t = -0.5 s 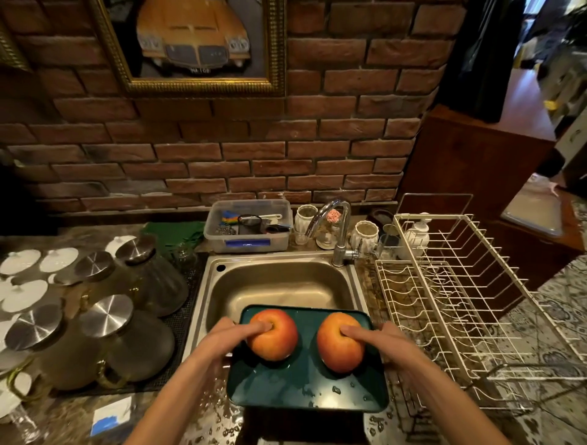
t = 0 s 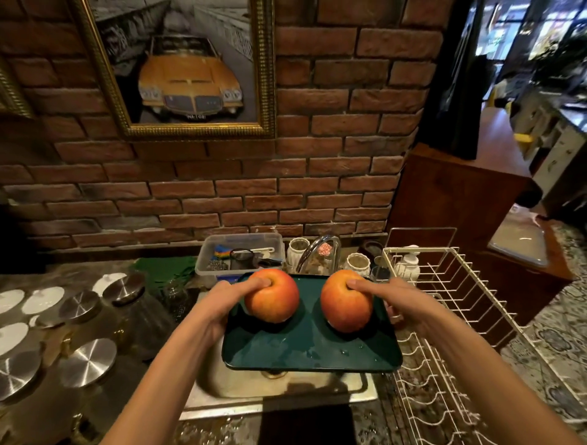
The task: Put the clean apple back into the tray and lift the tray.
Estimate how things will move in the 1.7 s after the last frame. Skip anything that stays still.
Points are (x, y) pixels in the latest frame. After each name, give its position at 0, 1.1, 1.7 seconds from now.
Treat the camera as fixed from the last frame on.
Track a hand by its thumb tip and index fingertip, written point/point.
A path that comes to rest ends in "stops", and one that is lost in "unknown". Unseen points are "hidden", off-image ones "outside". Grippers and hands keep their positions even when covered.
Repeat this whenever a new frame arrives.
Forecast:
dark green tray: (311, 325) (463, 292) (468, 296)
round red-orange apple: (271, 295) (418, 270) (426, 278)
oblong red-orange apple: (347, 301) (488, 271) (490, 278)
left hand: (274, 283)/(254, 285) (424, 257)/(388, 264) (432, 269)/(399, 274)
right hand: (352, 286)/(371, 290) (501, 252)/(496, 261) (501, 260)/(496, 272)

